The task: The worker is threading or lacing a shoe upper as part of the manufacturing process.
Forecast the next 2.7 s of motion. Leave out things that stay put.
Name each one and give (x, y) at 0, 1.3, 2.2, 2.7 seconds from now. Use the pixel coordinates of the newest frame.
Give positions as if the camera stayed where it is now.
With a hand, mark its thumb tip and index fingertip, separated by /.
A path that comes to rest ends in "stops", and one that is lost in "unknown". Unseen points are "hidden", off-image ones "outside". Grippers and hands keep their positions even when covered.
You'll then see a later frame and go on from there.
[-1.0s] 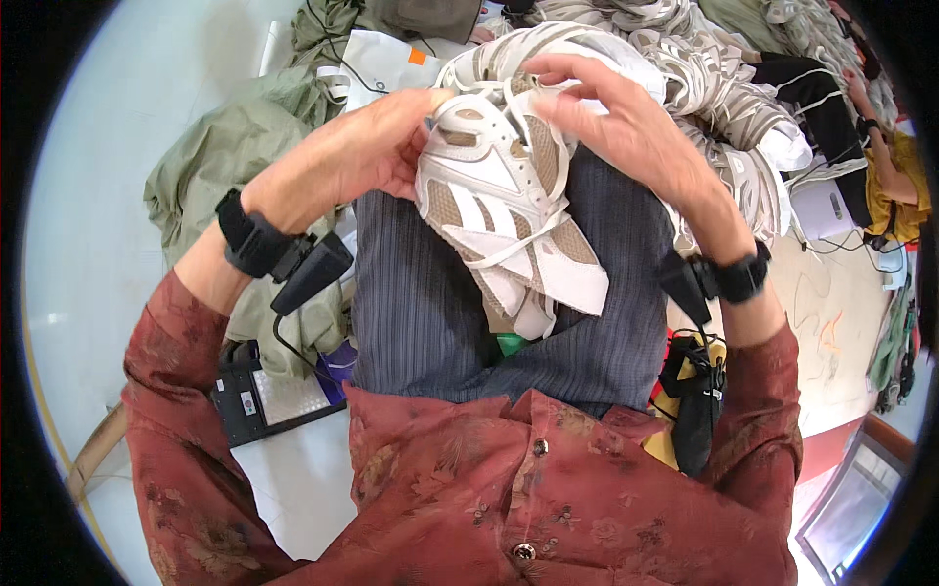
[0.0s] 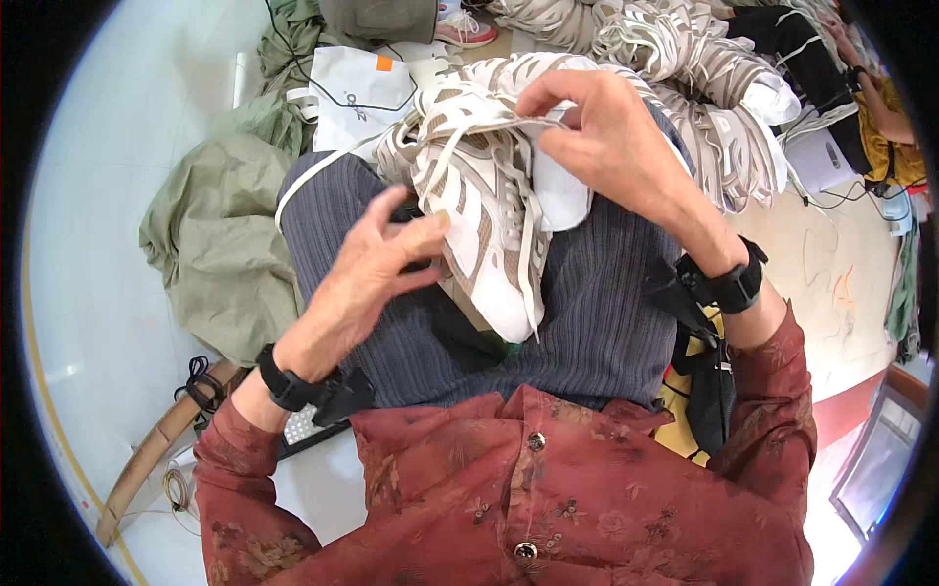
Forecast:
white and tan shoe upper: (506, 125) (515, 78) (482, 74) (462, 73)
white and tan shoe upper: (484, 242) (474, 207) (523, 120) (419, 200)
left hand: (441, 217)/(417, 200) (493, 244)/(495, 242) (473, 39)/(495, 27) (362, 145)/(399, 135)
right hand: (549, 135)/(531, 117) (600, 69)/(603, 65) (597, 76)/(571, 38) (556, 84)/(532, 57)

